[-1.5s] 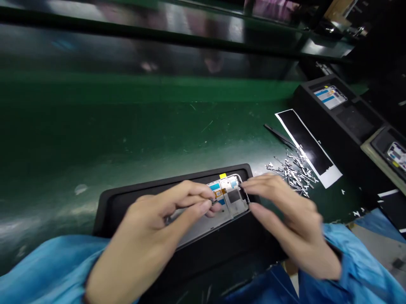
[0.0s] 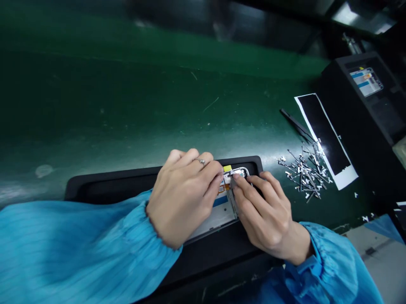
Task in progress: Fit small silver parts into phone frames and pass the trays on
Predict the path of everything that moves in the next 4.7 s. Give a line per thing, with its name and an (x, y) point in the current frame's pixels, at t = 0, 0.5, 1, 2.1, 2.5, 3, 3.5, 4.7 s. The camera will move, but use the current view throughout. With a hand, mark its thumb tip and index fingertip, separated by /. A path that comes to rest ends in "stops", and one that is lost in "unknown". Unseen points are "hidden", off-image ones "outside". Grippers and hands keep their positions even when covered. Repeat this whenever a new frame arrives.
small thin silver part: (228, 176) (227, 175) (227, 175) (230, 175) (225, 174) (222, 174) (220, 174) (211, 176)
left hand: (222, 170)/(219, 180) (223, 171)/(220, 181) (223, 170)/(220, 180) (222, 176)/(223, 179) (219, 173)/(217, 179) (213, 176)/(218, 180) (211, 171)/(214, 179) (203, 169)/(204, 178)
right hand: (240, 205)/(232, 192) (240, 209)/(231, 194) (240, 209)/(230, 194) (240, 202)/(229, 194) (242, 202)/(229, 196) (240, 205)/(228, 198) (236, 207)/(226, 198) (225, 217)/(211, 202)

